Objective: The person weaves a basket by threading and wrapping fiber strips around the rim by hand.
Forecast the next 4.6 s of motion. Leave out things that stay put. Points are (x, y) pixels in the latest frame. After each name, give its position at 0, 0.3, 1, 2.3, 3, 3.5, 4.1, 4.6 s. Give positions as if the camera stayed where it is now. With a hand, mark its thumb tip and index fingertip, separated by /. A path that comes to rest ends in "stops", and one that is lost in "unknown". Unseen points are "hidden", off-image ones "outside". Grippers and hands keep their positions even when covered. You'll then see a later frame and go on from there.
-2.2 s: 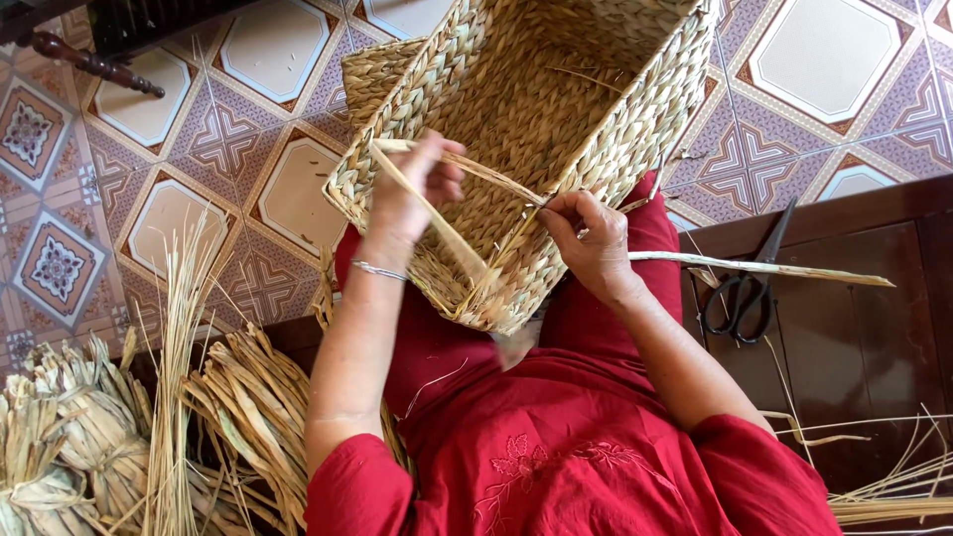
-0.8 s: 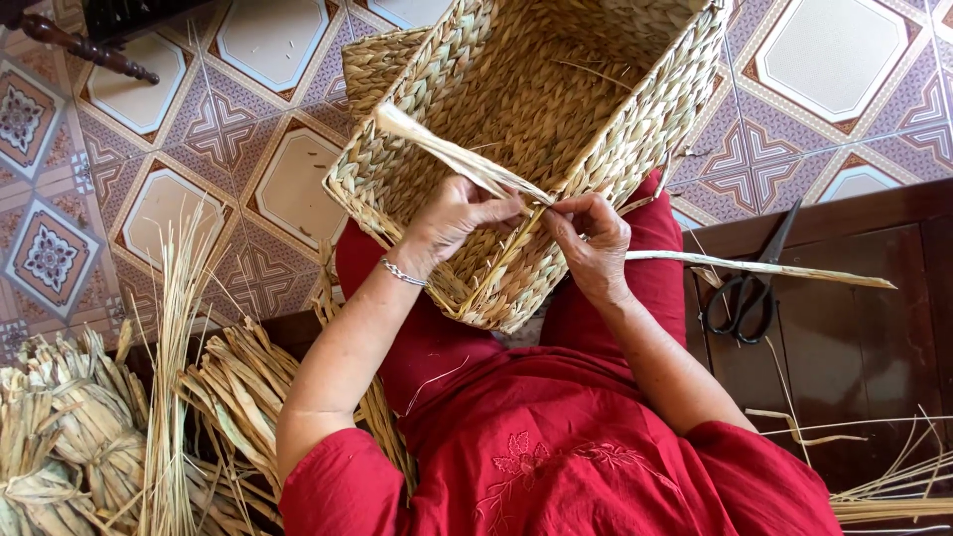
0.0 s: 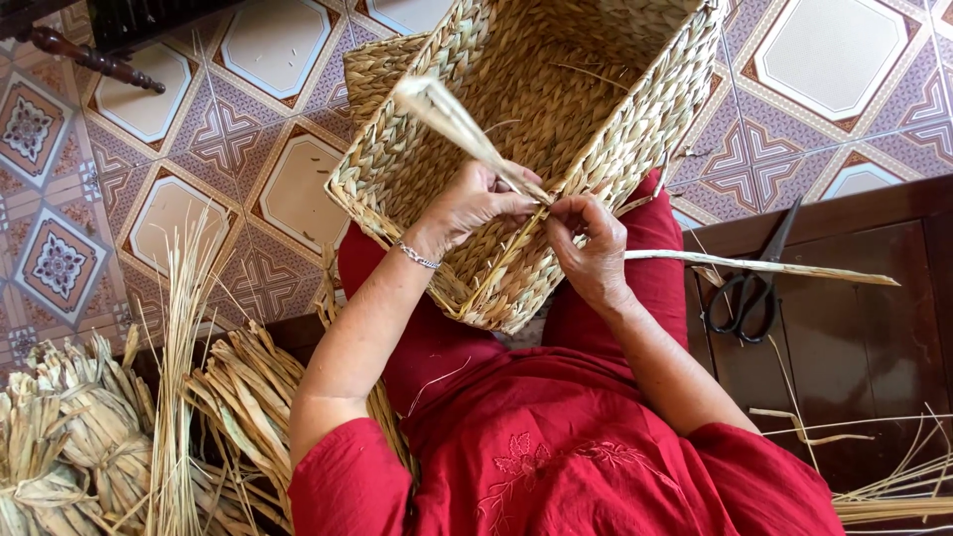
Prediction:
long flat tan fiber strip: (417, 94) (429, 121) (648, 353) (601, 278) (665, 301) (513, 221) (377, 150) (373, 152)
left hand: (531, 204)/(533, 188) (534, 201)/(536, 197) (532, 208)/(534, 200) (531, 198)/(528, 192) (536, 216)/(528, 198) (480, 171)/(493, 192) (311, 113)/(269, 90) (259, 107)/(290, 129)
right hand: (552, 217)/(559, 211) (546, 226)/(555, 227) (700, 420)/(710, 415) (588, 285)/(596, 267) (639, 272)/(625, 280) (549, 205)/(537, 175) (548, 210)/(561, 203) (548, 211)/(559, 208)

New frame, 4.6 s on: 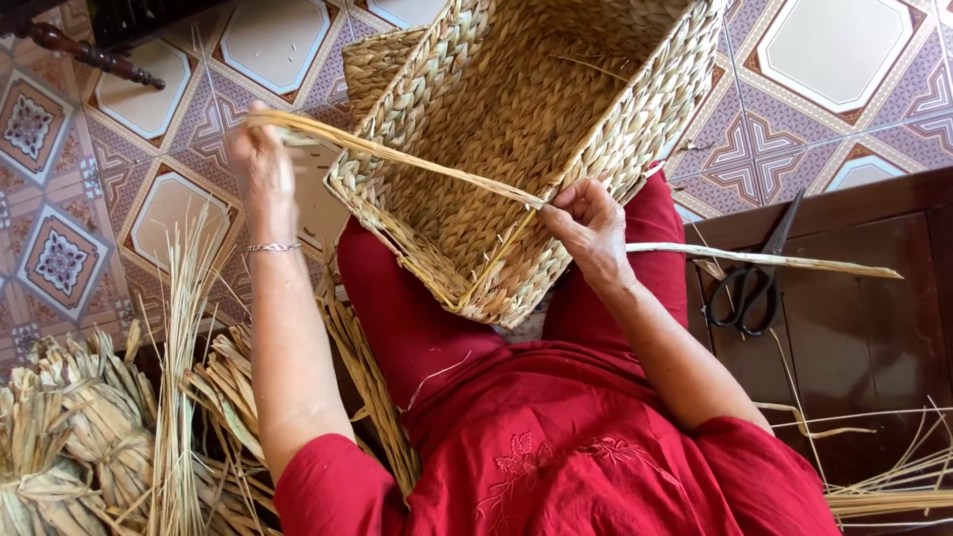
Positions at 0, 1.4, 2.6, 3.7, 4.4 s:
long flat tan fiber strip: (372, 149) (430, 129) (550, 250) (428, 154) (351, 133)
left hand: (257, 104)/(289, 126) (531, 212)/(535, 195) (533, 211)/(524, 212) (422, 145)/(435, 144) (294, 95)/(267, 72)
right hand: (549, 207)/(560, 205) (565, 241)/(567, 245) (553, 259)/(563, 262) (545, 218)/(544, 171) (550, 226)/(533, 213)

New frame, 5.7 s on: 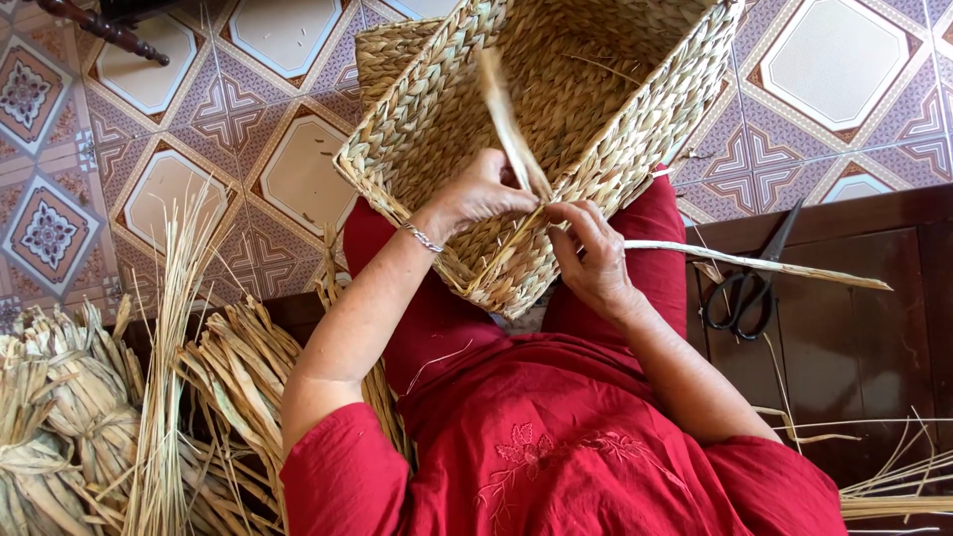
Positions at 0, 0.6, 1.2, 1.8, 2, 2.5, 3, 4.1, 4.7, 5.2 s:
long flat tan fiber strip: (491, 74) (499, 154) (643, 341) (547, 250) (551, 254) (479, 240) (360, 125) (418, 131) (500, 111) (478, 117)
left hand: (535, 203)/(536, 185) (535, 210)/(532, 189) (532, 210)/(535, 199) (528, 215)/(527, 209) (530, 206)/(527, 207) (506, 186)/(501, 212) (342, 100)/(319, 90) (502, 193)/(505, 186) (532, 214)/(529, 197) (526, 207)/(524, 201)
right hand: (555, 230)/(549, 207) (595, 290)/(592, 289) (688, 404)/(696, 397) (546, 258)/(560, 266) (547, 270)/(563, 278) (569, 219)/(558, 214) (543, 244)/(537, 214) (542, 246)/(534, 214) (540, 247)/(534, 220) (541, 236)/(546, 236)

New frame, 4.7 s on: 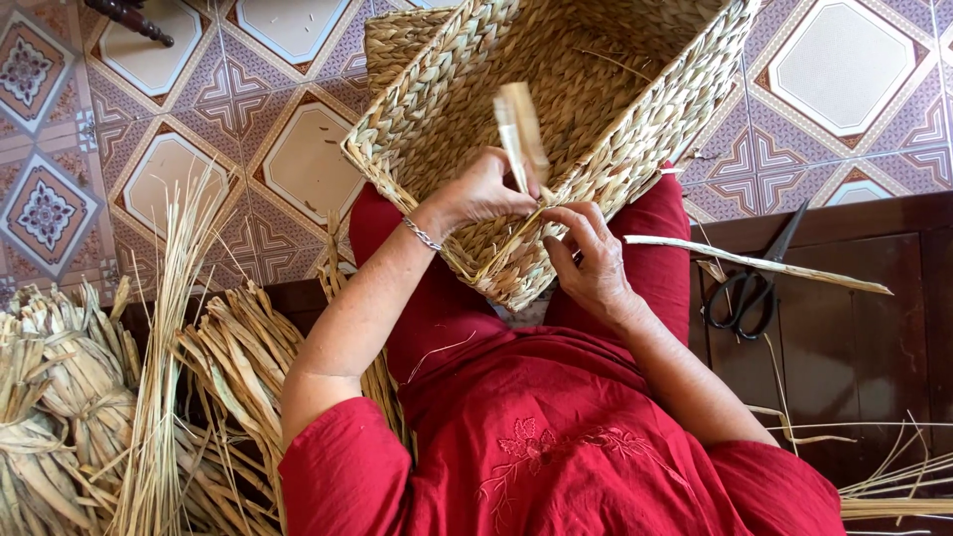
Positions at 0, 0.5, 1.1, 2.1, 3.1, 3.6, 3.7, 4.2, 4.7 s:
long flat tan fiber strip: (514, 101) (491, 106) (637, 332) (556, 255) (404, 106) (400, 110) (410, 106) (458, 107) (484, 89)
left hand: (541, 207)/(539, 190) (536, 200)/(533, 194) (530, 209)/(536, 195) (530, 211)/(519, 211) (387, 74)/(306, 44) (359, 71)/(355, 81) (403, 94)/(426, 123) (518, 200)/(515, 182) (523, 198)/(528, 186)
right hand: (549, 240)/(545, 213) (549, 230)/(555, 230) (676, 384)/(683, 379) (557, 266)/(566, 272) (550, 239)/(543, 208) (560, 235)/(542, 212) (557, 234)/(541, 210) (553, 242)/(542, 213) (543, 234)/(546, 214)

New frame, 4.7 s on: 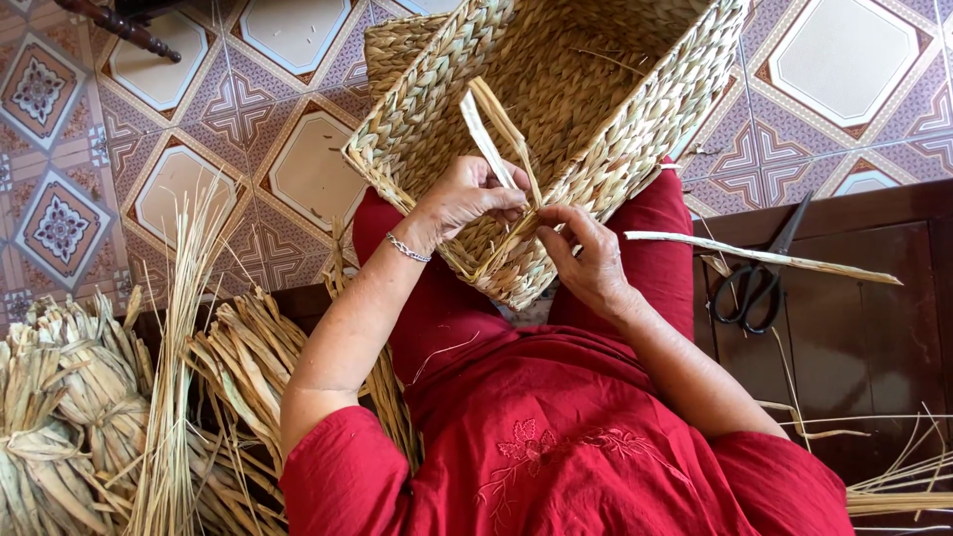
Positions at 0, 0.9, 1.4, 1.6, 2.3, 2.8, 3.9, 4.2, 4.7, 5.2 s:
rectangular woven basket: (548, 115) (542, 110) (538, 111) (544, 112) (540, 109) (537, 115) (519, 69) (523, 76) stops
long flat tan fiber strip: (476, 92) (501, 169) (640, 343) (631, 336) (555, 258) (553, 307) (595, 207) (580, 238) (432, 124) (442, 116)
left hand: (520, 198)/(525, 186) (526, 216)/(532, 181) (525, 215)/(526, 200) (536, 214)/(527, 212) (534, 206)/(528, 197) (534, 211)/(523, 221) (580, 201)/(561, 185) (538, 160)/(543, 186) (412, 102)/(335, 76) (405, 87)/(400, 108)
right hand: (540, 233)/(543, 213) (584, 267)/(578, 271) (688, 394)/(691, 390) (660, 342)/(654, 320) (557, 271)/(560, 282) (576, 253)/(588, 225) (607, 234)/(603, 249) (600, 184)/(593, 192) (571, 185)/(588, 159) (571, 187)/(591, 161)

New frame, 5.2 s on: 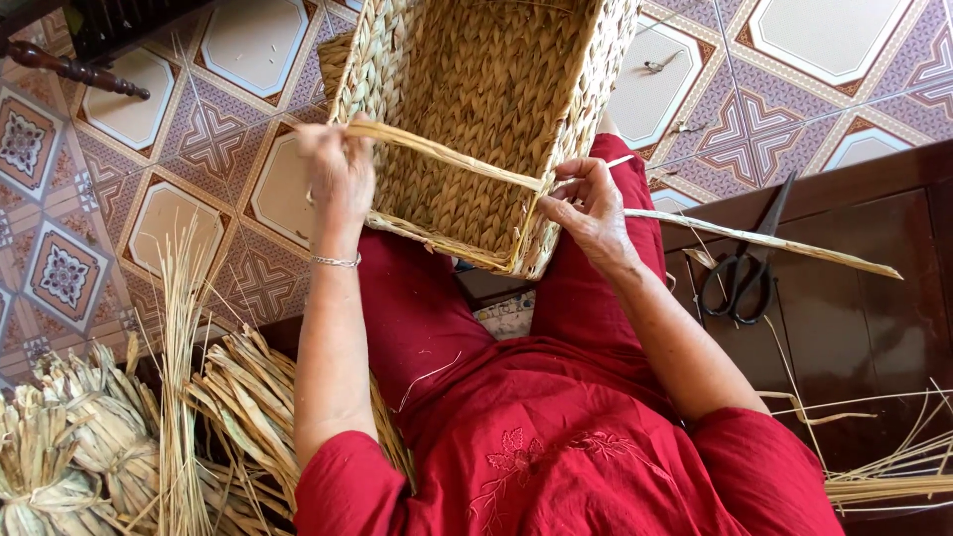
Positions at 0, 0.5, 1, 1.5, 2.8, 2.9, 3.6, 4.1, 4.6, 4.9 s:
long flat tan fiber strip: (410, 140) (456, 111) (469, 101) (467, 133) (585, 272) (594, 287) (599, 323) (406, 139) (412, 141) (450, 157)
left hand: (368, 117)/(368, 137) (524, 191)/(514, 177) (530, 193)/(523, 180) (533, 194)/(528, 182) (534, 208)/(527, 195) (529, 212)/(523, 202) (545, 214)/(525, 210) (410, 131)/(369, 99) (375, 123)/(365, 127) (492, 177)/(494, 173)
right hand: (544, 199)/(563, 169) (545, 199)/(559, 180) (544, 202)/(549, 192) (543, 206)/(555, 196) (559, 229)/(562, 247) (560, 233)/(569, 248) (558, 223)/(556, 244) (550, 201)/(553, 198) (542, 203)/(549, 202) (541, 203)/(548, 202)

